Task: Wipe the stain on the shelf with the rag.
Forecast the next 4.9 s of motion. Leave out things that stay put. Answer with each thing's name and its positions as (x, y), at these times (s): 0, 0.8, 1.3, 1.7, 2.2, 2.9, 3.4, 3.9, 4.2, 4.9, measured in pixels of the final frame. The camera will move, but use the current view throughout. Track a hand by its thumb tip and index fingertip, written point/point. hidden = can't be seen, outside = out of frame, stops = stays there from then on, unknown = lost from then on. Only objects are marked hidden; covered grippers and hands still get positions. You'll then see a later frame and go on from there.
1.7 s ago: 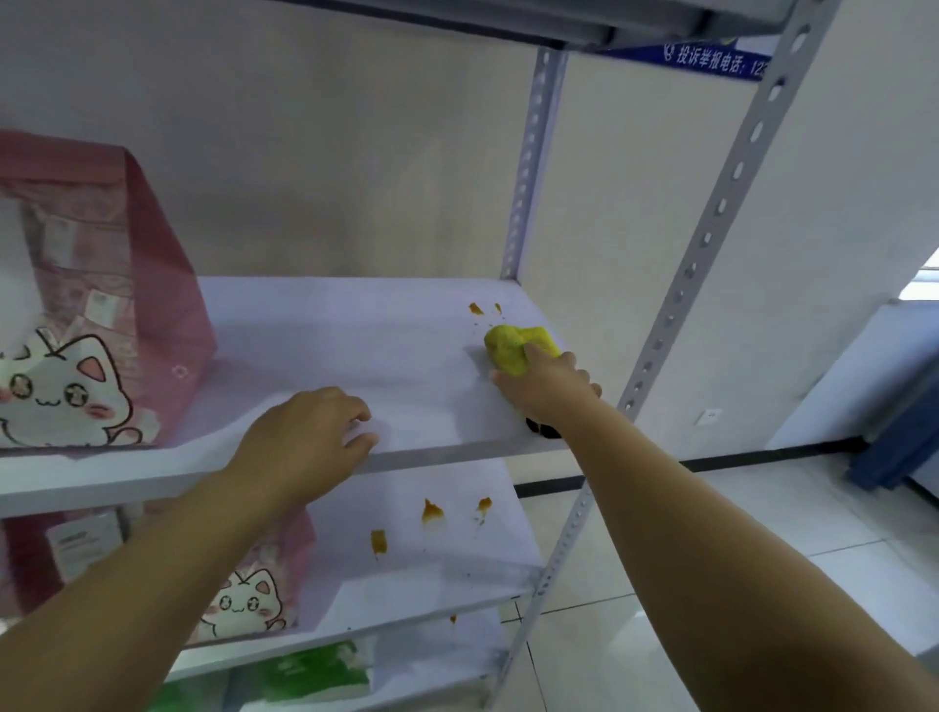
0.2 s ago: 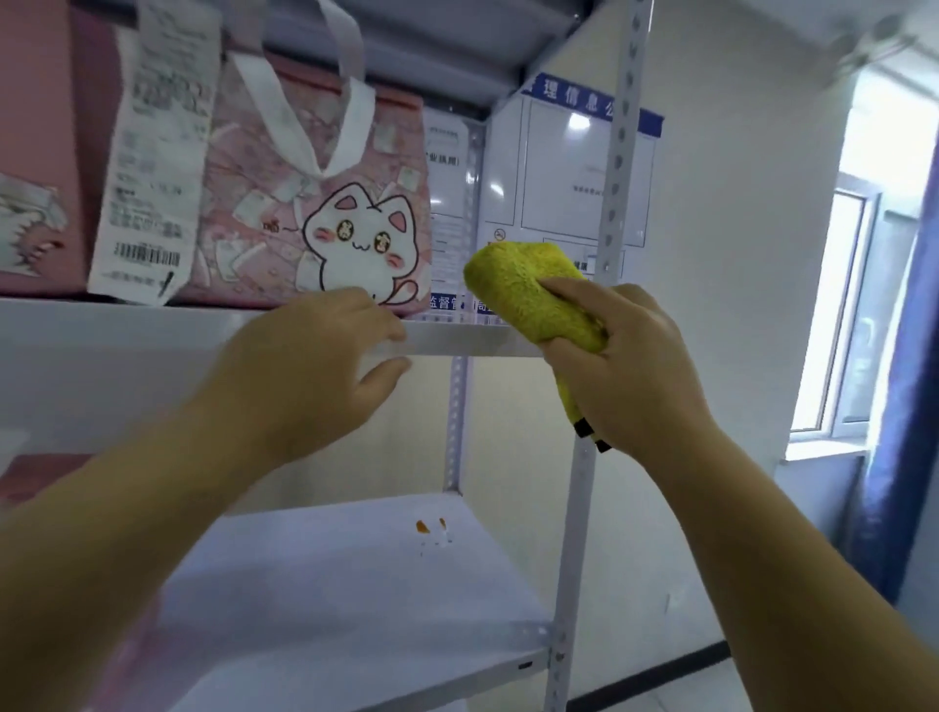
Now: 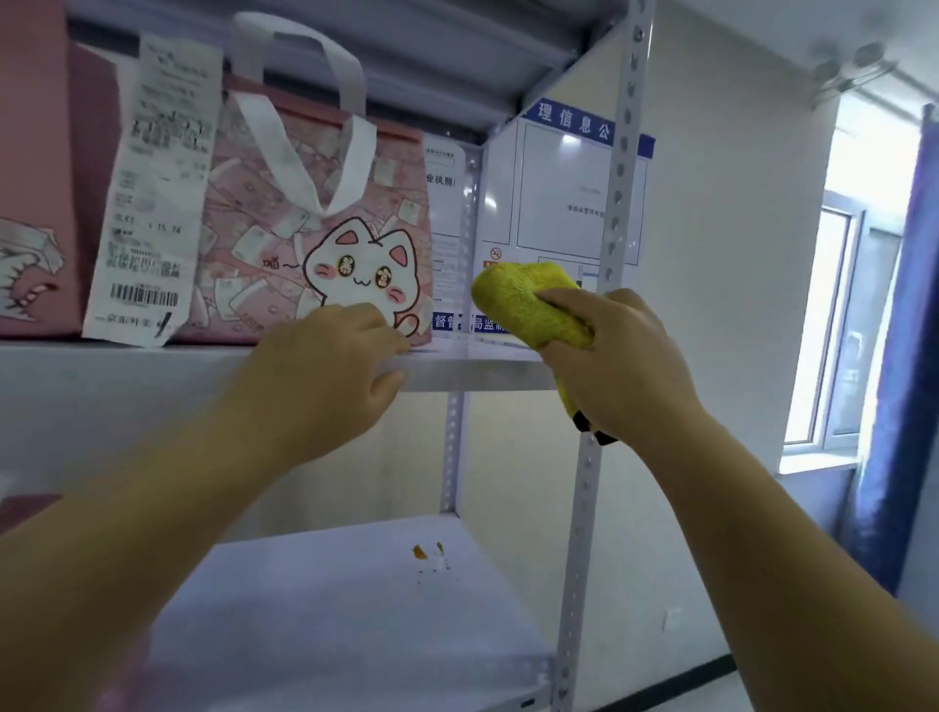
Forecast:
yellow rag with black trim: (533, 310) (484, 337) (478, 329) (476, 325) (479, 324) (493, 323) (469, 323) (503, 340) (474, 520) (416, 640)
left hand: (403, 365)/(409, 339) (395, 364)/(381, 367) (393, 371)/(378, 369) (394, 370)/(376, 371) (395, 371)/(377, 370) (392, 373)/(378, 371) (392, 375)/(377, 373) (373, 397)/(363, 384) (336, 566)/(322, 561) (341, 663)/(331, 661)
right hand: (555, 332)/(536, 283) (484, 331)/(496, 328) (497, 340)/(466, 333) (505, 335)/(476, 326) (492, 337)/(494, 319) (505, 331)/(508, 318) (500, 345)/(464, 340) (562, 391)/(490, 339) (495, 634)/(469, 508) (412, 676)/(414, 621)

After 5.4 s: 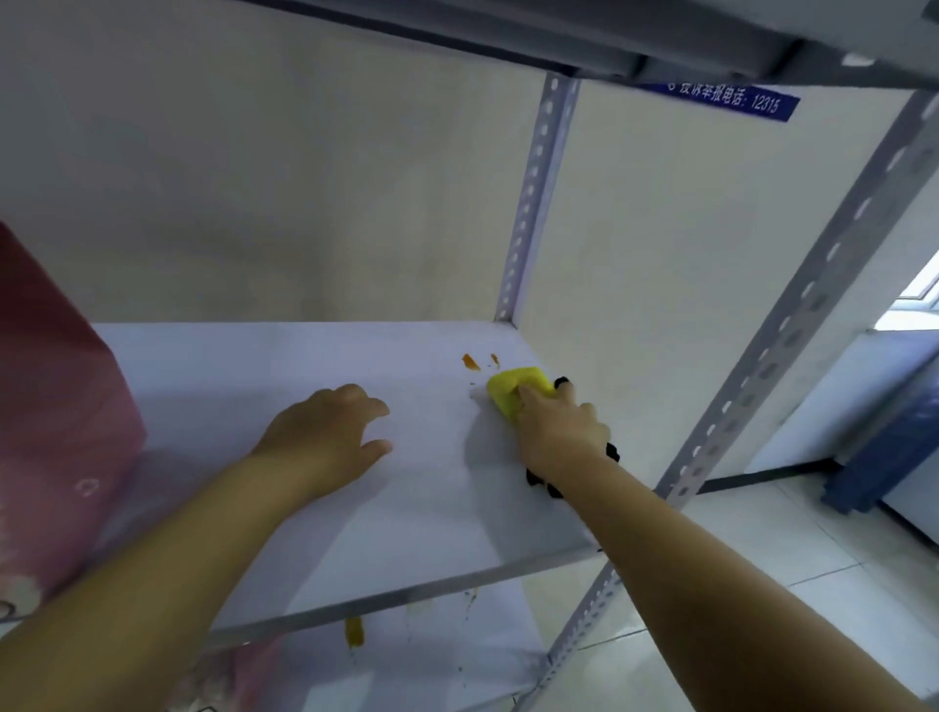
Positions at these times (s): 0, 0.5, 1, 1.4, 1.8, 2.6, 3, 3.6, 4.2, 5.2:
yellow rag with black trim: (519, 393) (472, 337) (485, 354) (458, 383) (402, 413) (442, 543) outside (491, 688) (409, 683) (477, 624)
left hand: (393, 434)/(391, 403) (397, 425)/(367, 427) (395, 424)/(375, 417) (385, 428)/(370, 424) (353, 468)/(340, 464) (275, 657)/(273, 634) outside outside outside outside
right hand: (531, 427)/(529, 400) (476, 351)/(483, 339) (495, 370)/(492, 359) (473, 400)/(459, 386) (415, 433)/(399, 414) (468, 578)/(435, 529) outside outside/(497, 680) outside/(406, 680) (480, 661)/(481, 633)

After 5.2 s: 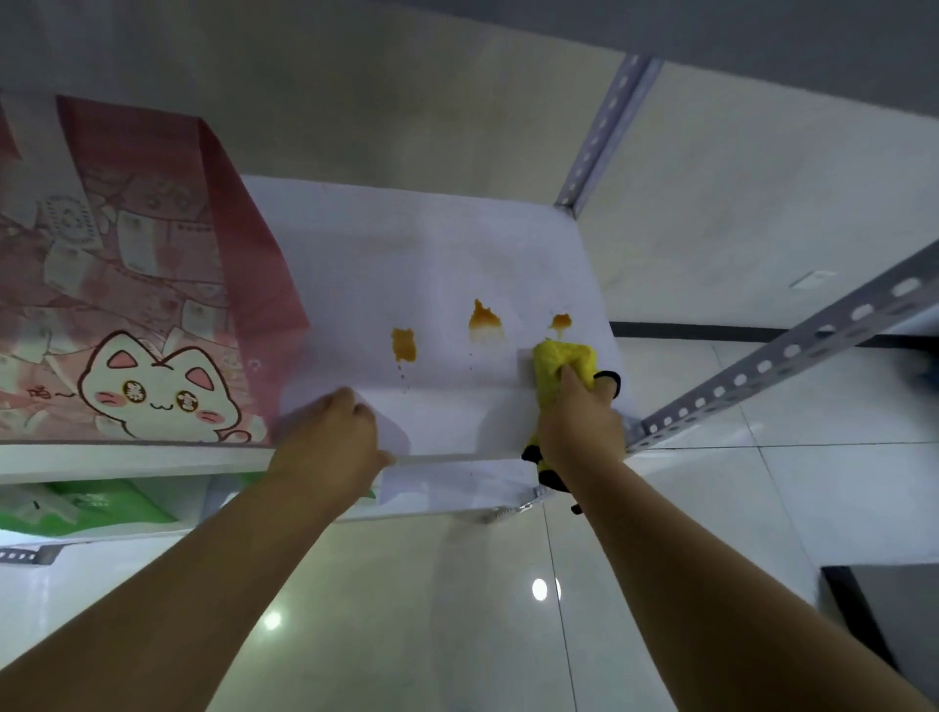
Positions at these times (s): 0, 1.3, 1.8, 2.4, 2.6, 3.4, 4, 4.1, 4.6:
yellow rag with black trim: (563, 370) (497, 274) (478, 318) (443, 308) (399, 285) (406, 400) (459, 436) (464, 465) (513, 569)
left hand: (395, 444)/(359, 416) (398, 439)/(365, 404) (396, 432)/(364, 381) (384, 462)/(354, 416) (385, 466)/(355, 418) (356, 480)/(342, 439) (348, 487)/(339, 439) (359, 507)/(349, 456) (427, 608)/(417, 578)
right hand: (562, 409)/(566, 382) (495, 300)/(493, 274) (495, 343)/(479, 312) (447, 323)/(445, 301) (399, 305)/(394, 291) (431, 430)/(405, 408) (467, 471)/(449, 433) (473, 502)/(455, 464) (518, 587)/(501, 558)

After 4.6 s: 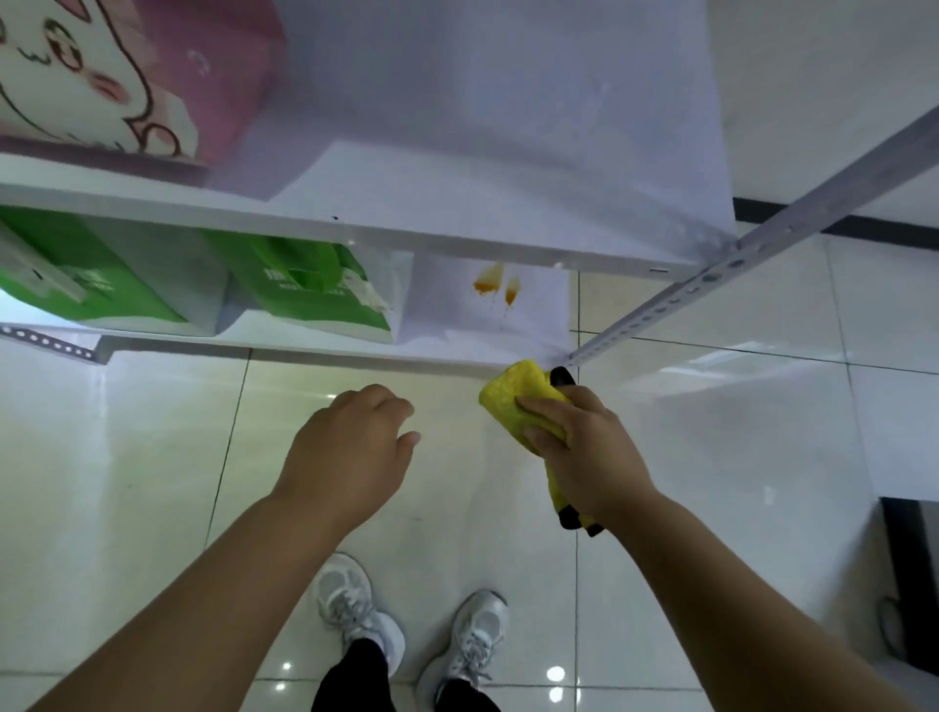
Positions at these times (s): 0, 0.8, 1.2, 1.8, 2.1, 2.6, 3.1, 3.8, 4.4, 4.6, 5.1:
yellow rag with black trim: (527, 407) (501, 338) (486, 328) (477, 340) (531, 294) (500, 245) (488, 272) (463, 276) (456, 311) (476, 335) (456, 376)
left hand: (418, 424)/(413, 396) (438, 366)/(438, 356) (431, 354)/(436, 344) (437, 355)/(437, 341) (457, 350)/(451, 336) (457, 350)/(452, 333) (440, 355)/(442, 342) (435, 352)/(439, 344) (436, 356)/(449, 350) (431, 374)/(432, 366) (396, 413)/(388, 390)
right hand: (529, 425)/(515, 394) (501, 351)/(503, 332) (485, 348)/(482, 322) (482, 359)/(472, 333) (533, 311)/(535, 299) (502, 255)/(500, 238) (494, 289)/(488, 266) (469, 292)/(463, 273) (466, 331)/(453, 307) (484, 347)/(473, 327) (461, 385)/(447, 366)

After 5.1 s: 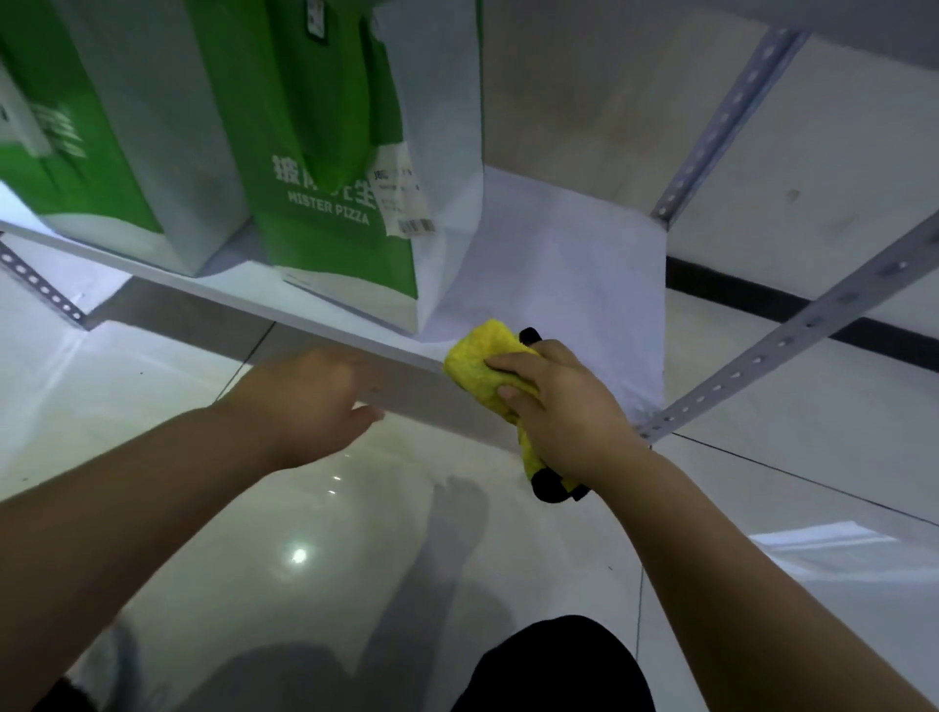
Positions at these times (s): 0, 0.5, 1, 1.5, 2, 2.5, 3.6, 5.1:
yellow rag with black trim: (496, 371) (176, 306) outside outside outside (76, 254) (123, 254) (140, 121)
green pizza bag with receipt marked 14: (95, 132) (95, 132) (95, 132) (95, 132) (95, 132) (162, 113) (352, 197) (352, 197)
left hand: (389, 402)/(388, 373) (88, 336)/(100, 319) outside outside outside (32, 149)/(37, 146) (81, 152)/(106, 142) outside
right hand: (501, 385)/(485, 356) (177, 318)/(169, 290) outside outside outside (67, 263)/(79, 254) (115, 266)/(124, 251) (132, 134)/(154, 119)

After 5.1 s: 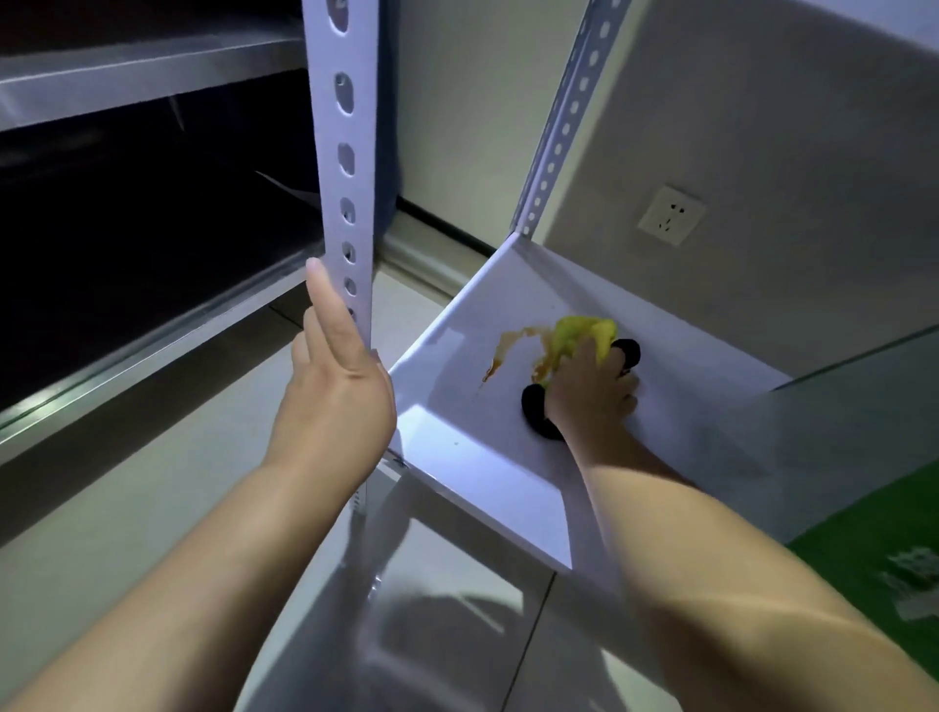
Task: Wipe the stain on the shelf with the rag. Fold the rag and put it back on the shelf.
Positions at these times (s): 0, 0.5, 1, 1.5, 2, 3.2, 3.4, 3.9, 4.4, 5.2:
yellow rag with black trim: (578, 345) (476, 355) (517, 325) (559, 387) (530, 418) (441, 442) (468, 467) (490, 641) hidden hidden
left hand: (349, 354)/(311, 285) (386, 389)/(333, 327) (371, 352)/(354, 281) (375, 363)/(318, 281) (376, 359)/(306, 283) (380, 364)/(313, 279) (363, 376)/(324, 282) (166, 685)/(237, 532) unknown
right hand: (570, 363)/(589, 342) (488, 377)/(470, 341) (521, 347)/(515, 319) (567, 409)/(561, 377) (535, 444)/(530, 410) (447, 464)/(427, 433) (484, 487)/(461, 456) (526, 701)/(458, 622) unknown

